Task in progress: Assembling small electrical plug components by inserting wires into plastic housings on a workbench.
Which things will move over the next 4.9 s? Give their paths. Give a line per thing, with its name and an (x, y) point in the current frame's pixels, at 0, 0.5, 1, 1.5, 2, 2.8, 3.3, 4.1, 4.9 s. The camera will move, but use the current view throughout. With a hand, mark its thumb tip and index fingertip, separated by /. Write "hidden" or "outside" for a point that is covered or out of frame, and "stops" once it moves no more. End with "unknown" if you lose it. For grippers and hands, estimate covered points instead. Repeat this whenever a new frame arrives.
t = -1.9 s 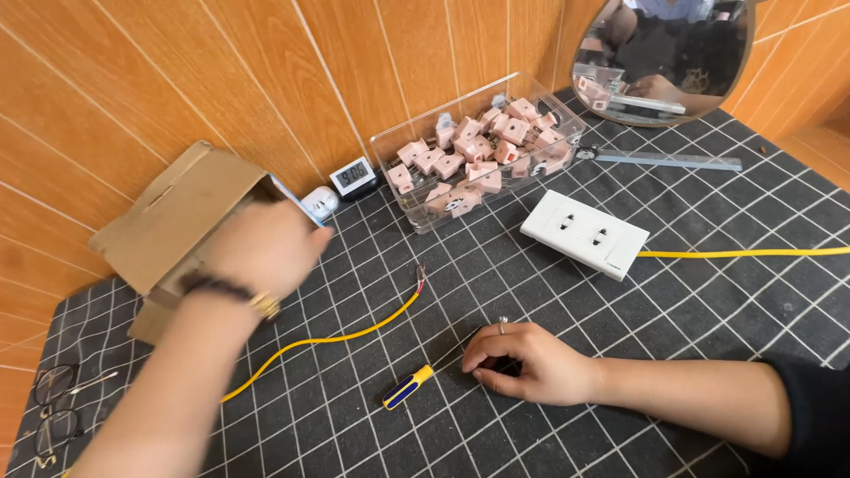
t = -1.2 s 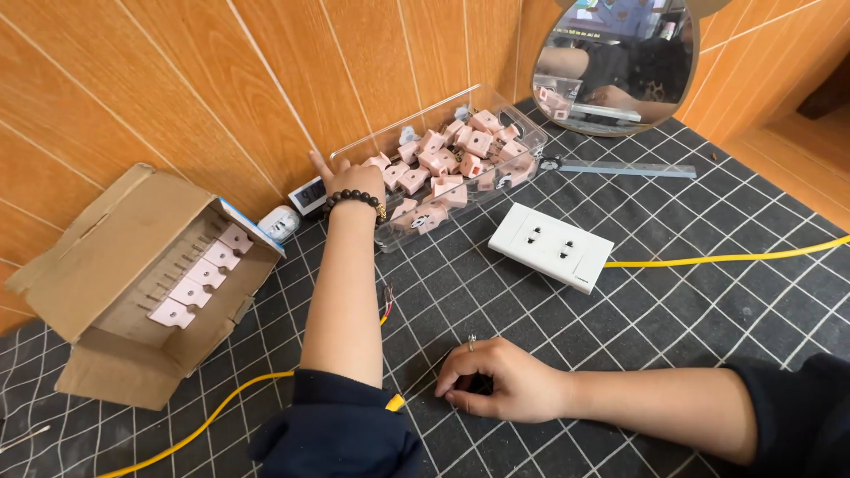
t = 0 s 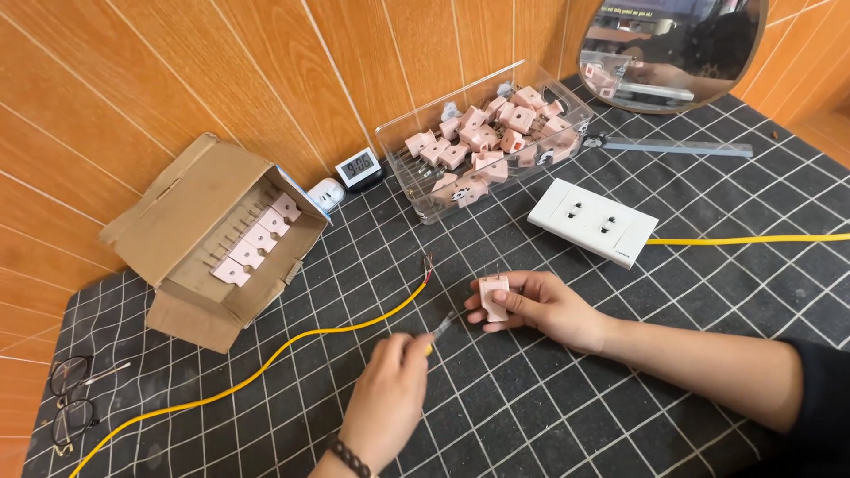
yellow and blue screwdriver: (428, 347) (425, 354) (427, 349) (425, 362) (409, 350) (411, 349) (413, 346) (411, 352) (414, 356)
pink plug housing: (494, 297) (492, 302) (491, 302) (492, 303) (491, 305) (494, 308) (494, 311) stops
left hand: (424, 366)/(430, 338) (426, 367)/(421, 346) (421, 359)/(423, 343) (418, 356)/(442, 372) (389, 353)/(409, 341) (406, 360)/(415, 331) (398, 350)/(415, 339) (399, 349)/(412, 341) (401, 352)/(419, 347)
right hand: (497, 296)/(470, 289) (505, 288)/(469, 286) (497, 294)/(469, 299) (501, 327)/(481, 284) (494, 324)/(469, 291) (495, 312)/(472, 290) (493, 315)/(470, 292) stops

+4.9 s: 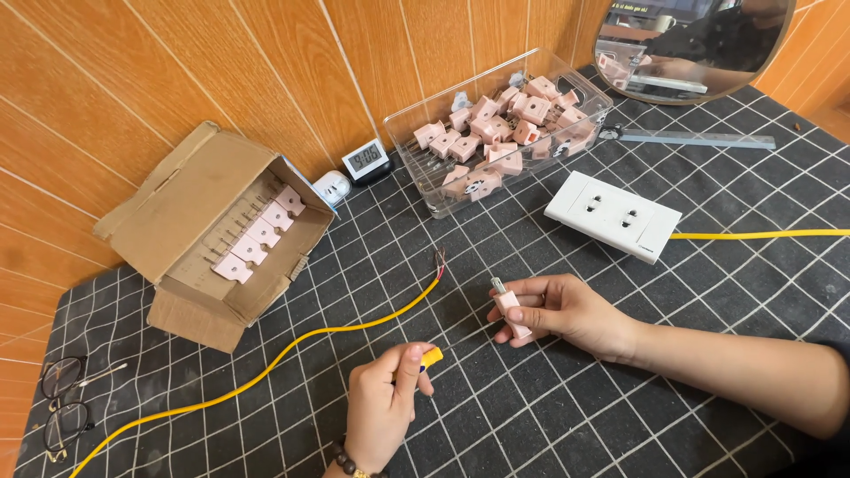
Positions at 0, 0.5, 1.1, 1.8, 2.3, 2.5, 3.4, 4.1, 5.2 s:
yellow and blue screwdriver: (430, 357) (429, 352) (433, 351) (427, 351) (426, 349) (425, 349) (424, 349) (428, 349) (419, 343)
pink plug housing: (513, 313) (511, 313) (512, 309) (516, 308) (510, 307) (508, 310) (513, 291) (505, 293) (516, 263)
right hand: (509, 316)/(485, 300) (509, 317)/(485, 299) (509, 313)/(487, 297) (512, 314)/(490, 292) (511, 328)/(490, 286) (508, 333)/(488, 291) (514, 308)/(497, 276) (520, 291)/(487, 280) (521, 264)/(516, 244)

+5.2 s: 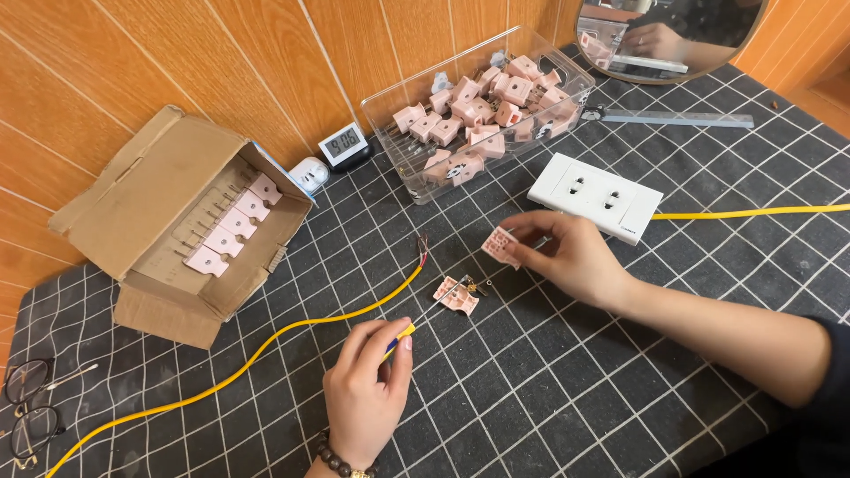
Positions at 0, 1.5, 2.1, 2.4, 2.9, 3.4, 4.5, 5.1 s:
yellow and blue screwdriver: (405, 332) (395, 323) (406, 340) (414, 343) (408, 342) (416, 348) stops
small metal plug pin: hidden hidden (492, 284) (498, 290) (498, 317) (501, 299) (495, 293) (496, 293)
left hand: (403, 339)/(409, 325) (387, 330)/(392, 317) (404, 353)/(404, 330) (412, 355)/(412, 335) (402, 356)/(404, 334) (409, 358)/(412, 338) (414, 351)/(418, 338) (415, 354)/(420, 339)
right hand: (507, 249)/(502, 229) (496, 333)/(483, 314) (498, 290)/(493, 286) (503, 286)/(477, 274) (499, 318)/(499, 316) (504, 297)/(491, 283) (504, 288)/(491, 283) (501, 294)/(493, 292)

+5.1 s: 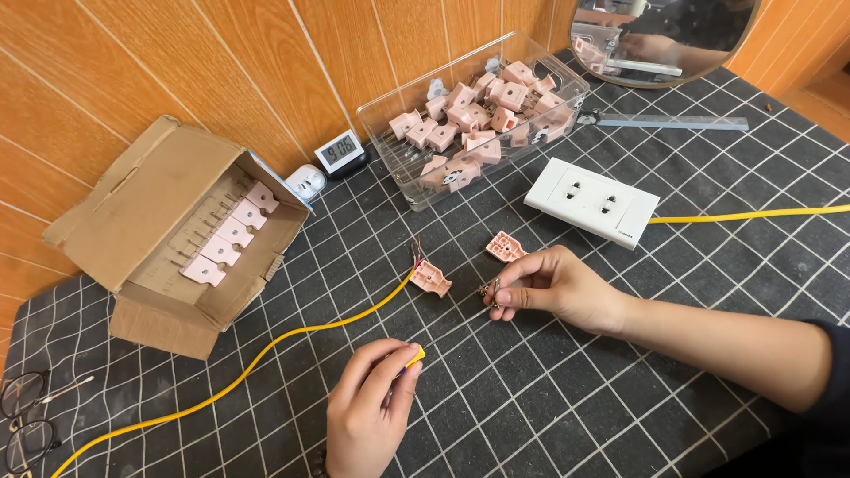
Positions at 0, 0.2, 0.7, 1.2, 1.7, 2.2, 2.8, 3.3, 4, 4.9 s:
small metal plug pin: (494, 300) (493, 300) (492, 297) (490, 299) (492, 299) (491, 298) (489, 314) (488, 336) stops
left hand: (413, 364)/(418, 349) (413, 367)/(421, 342) (407, 356)/(414, 337) (394, 356)/(415, 349) (411, 361)/(412, 337) (405, 357)/(414, 343) (405, 361)/(414, 353) (390, 359)/(405, 355) stops
right hand: (499, 301)/(491, 299) (500, 305)/(495, 303) (502, 307)/(496, 302) (499, 307)/(492, 305) (498, 305)/(493, 305) (496, 307)/(494, 307) (495, 310)/(487, 306) (488, 339)/(489, 338) (501, 301)/(502, 295) (496, 319)/(490, 311)

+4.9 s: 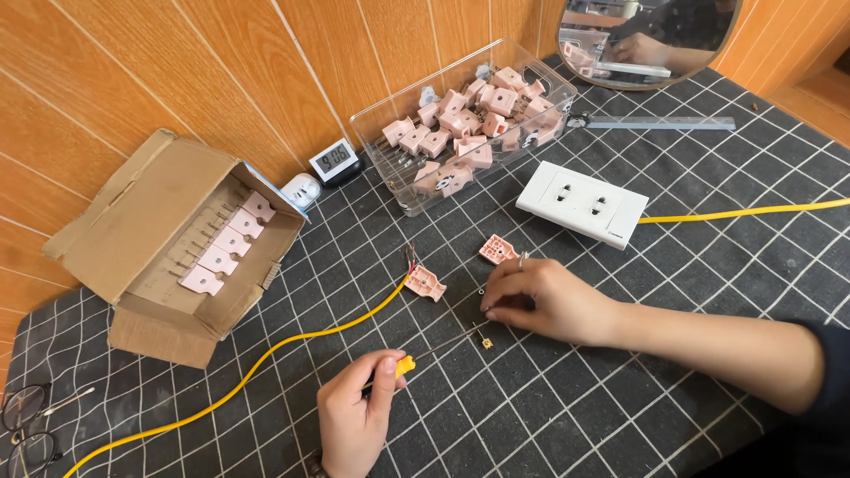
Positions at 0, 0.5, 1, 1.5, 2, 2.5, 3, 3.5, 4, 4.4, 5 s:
yellow cable with stripped end: (275, 345) (275, 345) (275, 345) (275, 345) (275, 345) (275, 345) (275, 345) (275, 345) (275, 345) (278, 349) (320, 394)
left hand: (389, 362)/(403, 357) (406, 364)/(404, 343) (403, 363)/(406, 348) (406, 368)/(419, 349) (383, 356)/(403, 344) (414, 366)/(410, 339) (404, 359)/(411, 345) (396, 358)/(413, 351) (409, 355)/(407, 344) (401, 350)/(382, 322) (410, 368)/(427, 343)
right hand: (490, 321)/(484, 314) (492, 291)/(480, 286) (493, 299)/(482, 297) (493, 305)/(486, 303) (492, 313)/(485, 311) (490, 306)/(483, 303) (491, 307)/(483, 302) (490, 306)/(485, 304) (487, 302)/(485, 298) (485, 311)/(481, 303) (489, 299)/(482, 303)

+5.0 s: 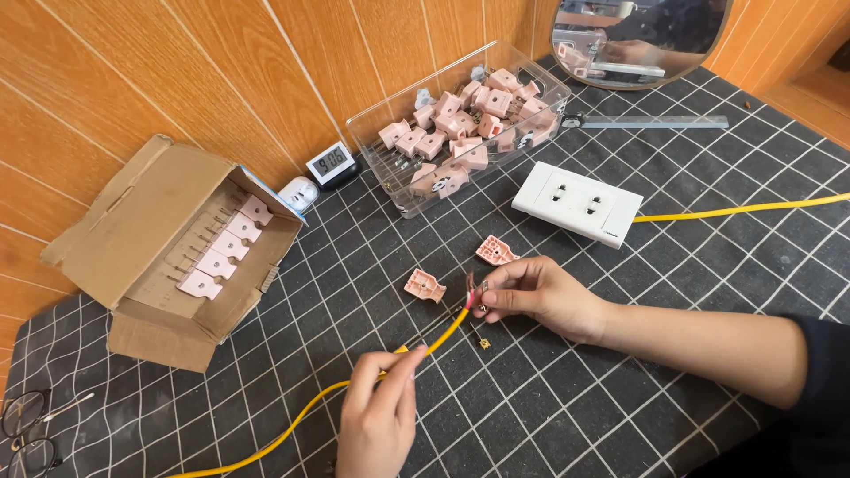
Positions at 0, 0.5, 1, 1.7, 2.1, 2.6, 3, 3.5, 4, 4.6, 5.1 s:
yellow and blue screwdriver: (402, 349) (402, 349) (402, 349) (402, 349) (402, 349) (402, 349) (402, 349) (397, 345) (387, 361) (395, 373) (398, 376)
yellow cable with stripped end: (316, 398) (316, 410) (310, 411) (307, 409) (300, 409) (314, 417) (310, 431) (305, 437) (288, 445) (292, 440) (293, 437)
small metal plug pin: (481, 304) (483, 319) (483, 318) (479, 327) stops
left hand: (407, 371)/(423, 346) (439, 379)/(442, 360) (430, 375)/(433, 361) (428, 373)/(429, 359) (421, 373)/(425, 363) (435, 386)/(438, 371) (418, 373)/(419, 354) (385, 359)/(396, 333) (378, 363)/(382, 352) (379, 370)/(391, 368) (379, 371)/(392, 369)
right hand: (484, 300)/(478, 305) (490, 317)/(476, 317) (487, 306)/(477, 306) (489, 327)/(478, 318) (490, 335)/(481, 333) (492, 320)/(483, 318) (491, 315)/(479, 313) (488, 310)/(479, 312) (485, 311)/(473, 314) stops

